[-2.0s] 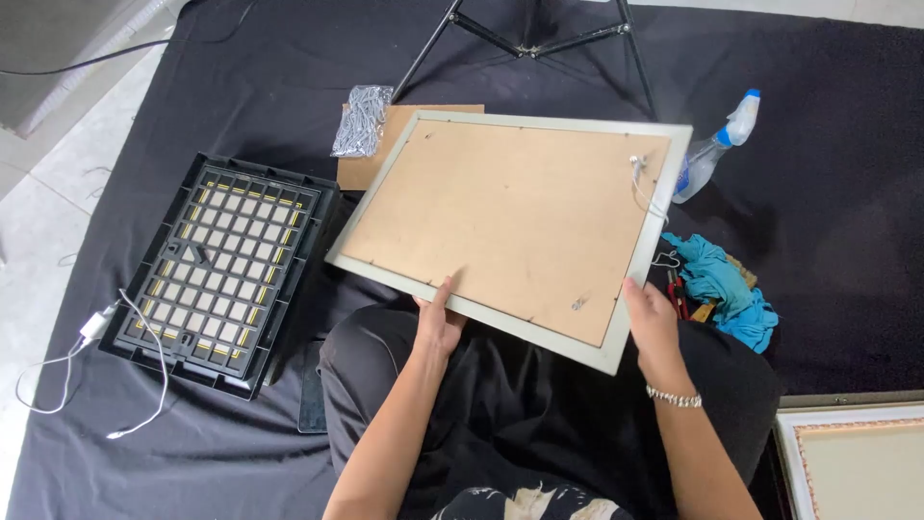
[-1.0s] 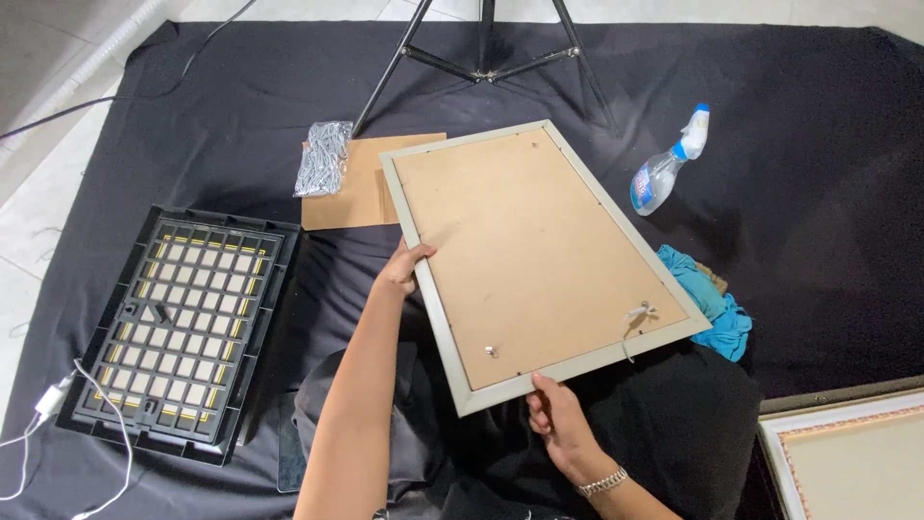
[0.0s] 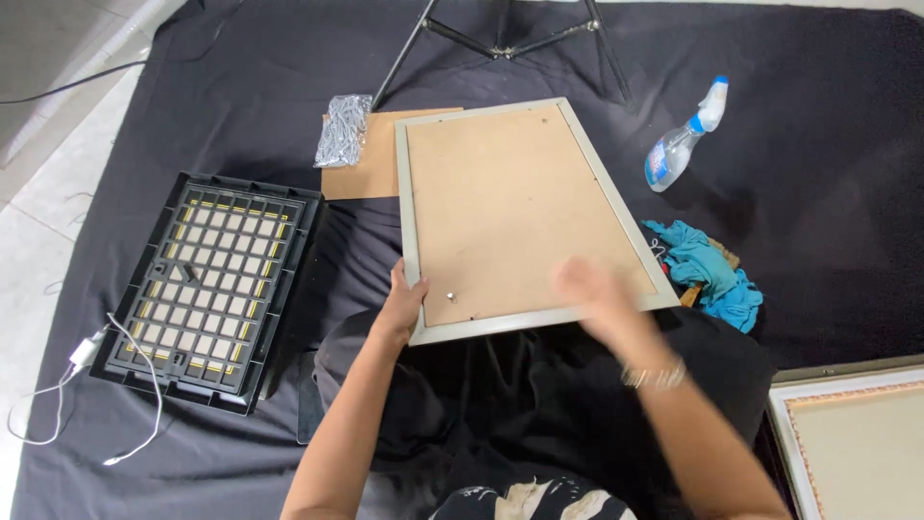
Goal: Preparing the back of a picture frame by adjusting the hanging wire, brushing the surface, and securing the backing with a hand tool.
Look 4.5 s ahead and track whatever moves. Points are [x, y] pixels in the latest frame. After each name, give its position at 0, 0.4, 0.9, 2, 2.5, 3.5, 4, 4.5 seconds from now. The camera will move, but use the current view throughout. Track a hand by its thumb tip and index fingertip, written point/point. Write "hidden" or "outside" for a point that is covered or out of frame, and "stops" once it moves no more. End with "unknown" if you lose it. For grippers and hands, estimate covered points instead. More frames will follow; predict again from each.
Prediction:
grey picture frame with brown backing: [513, 217] [508, 226] [506, 233] [528, 251] [522, 231] [501, 197] [515, 188] [515, 192]
white hanging cord: [602, 290] [602, 290] [602, 290] [602, 290] [602, 290] [602, 290] [602, 290] [382, 254]
left hand: [421, 274]/[401, 260] [420, 285]/[402, 287] [397, 259]/[372, 271] [414, 175]/[394, 175] [416, 261]/[416, 259] [369, 242]/[354, 246] [386, 216]/[380, 218] [360, 264]/[343, 276]
right hand: [576, 267]/[562, 271] [608, 217]/[612, 220] [602, 254]/[605, 266] [584, 320]/[559, 329] [580, 297]/[556, 307] [643, 231]/[632, 244] [629, 259]/[614, 271] [620, 262]/[607, 271]

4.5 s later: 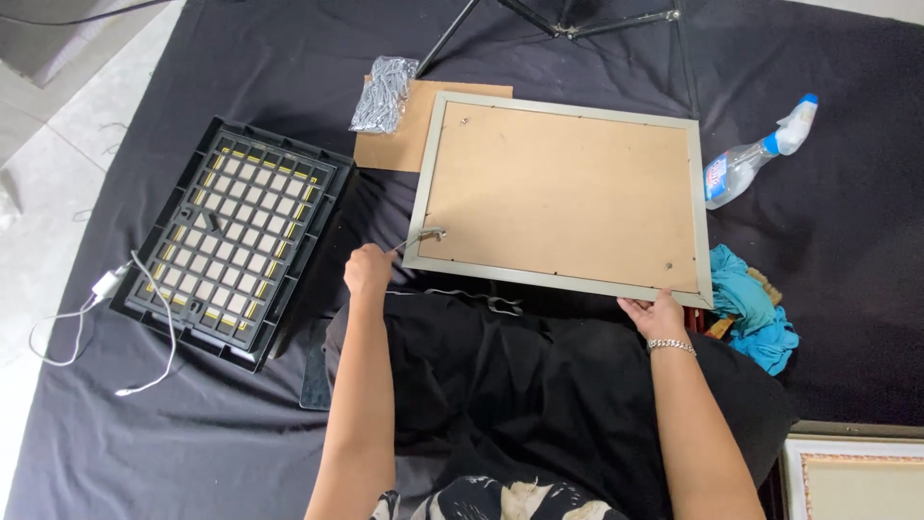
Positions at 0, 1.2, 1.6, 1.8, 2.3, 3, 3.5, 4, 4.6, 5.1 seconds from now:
white hanging cord: [448, 293] [532, 255] [520, 183] [533, 186] [555, 184] [559, 185] [564, 185] [563, 191] stops
left hand: [395, 254]/[376, 263] [444, 247]/[449, 240] [444, 245]/[440, 226] [442, 241]/[439, 235] [440, 235]/[438, 233] [442, 244]/[436, 241] [444, 248]/[440, 245] stops
right hand: [668, 286]/[651, 292] [584, 245]/[581, 256] [574, 187]/[582, 162] [521, 268]/[522, 263] [516, 296]/[517, 264] [513, 291]/[518, 266] [509, 289]/[520, 272] stops

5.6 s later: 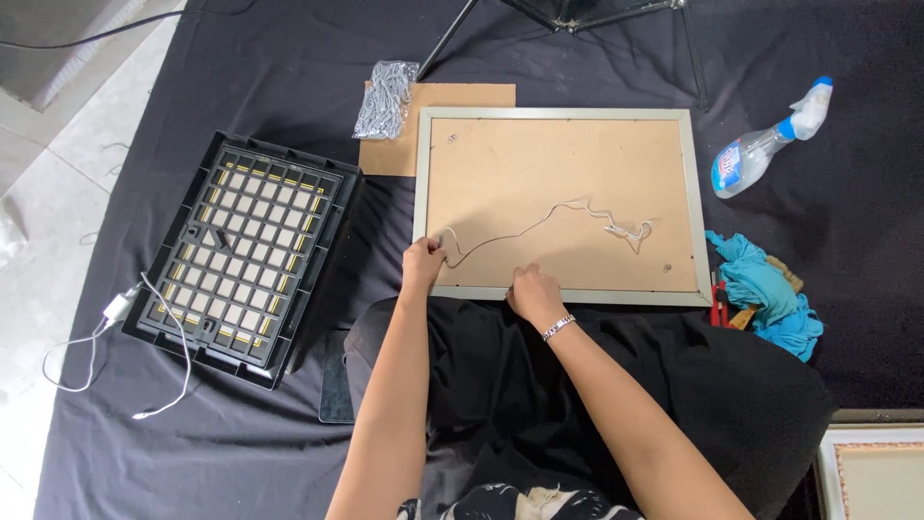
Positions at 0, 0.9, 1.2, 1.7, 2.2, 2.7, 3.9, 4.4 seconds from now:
right hand: [516, 291]/[524, 281] [464, 275]/[465, 274] [459, 233]/[461, 209] [444, 263]/[447, 259] [456, 247]/[455, 253] [447, 256]/[451, 256] [444, 252]/[447, 253] [449, 246]/[449, 249]

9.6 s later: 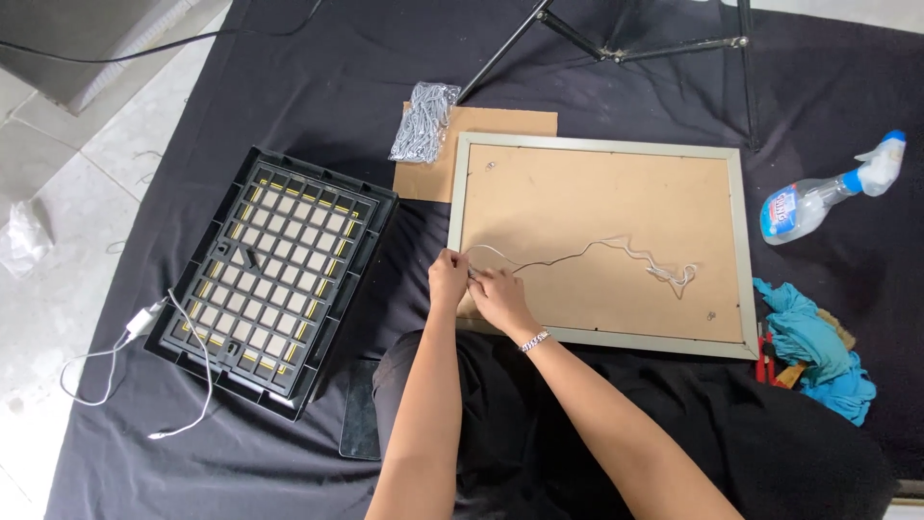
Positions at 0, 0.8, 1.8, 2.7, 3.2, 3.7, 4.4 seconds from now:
right hand: [471, 283]/[477, 290] [469, 277]/[476, 275] [482, 276]/[488, 265] [483, 272]/[480, 278] [467, 301]/[477, 310] [477, 281]/[481, 280] [483, 269]/[482, 271]

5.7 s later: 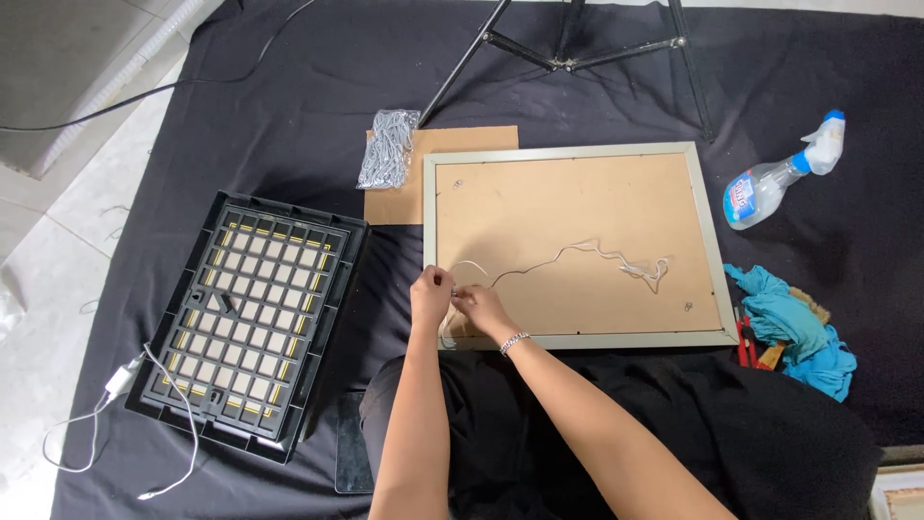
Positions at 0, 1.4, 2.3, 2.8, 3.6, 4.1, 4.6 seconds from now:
right hand: [453, 301]/[456, 295] [450, 300]/[453, 283] [454, 309]/[464, 317] [453, 296]/[456, 284] [462, 291]/[463, 301] [458, 297]/[467, 305] [456, 295]/[458, 291]

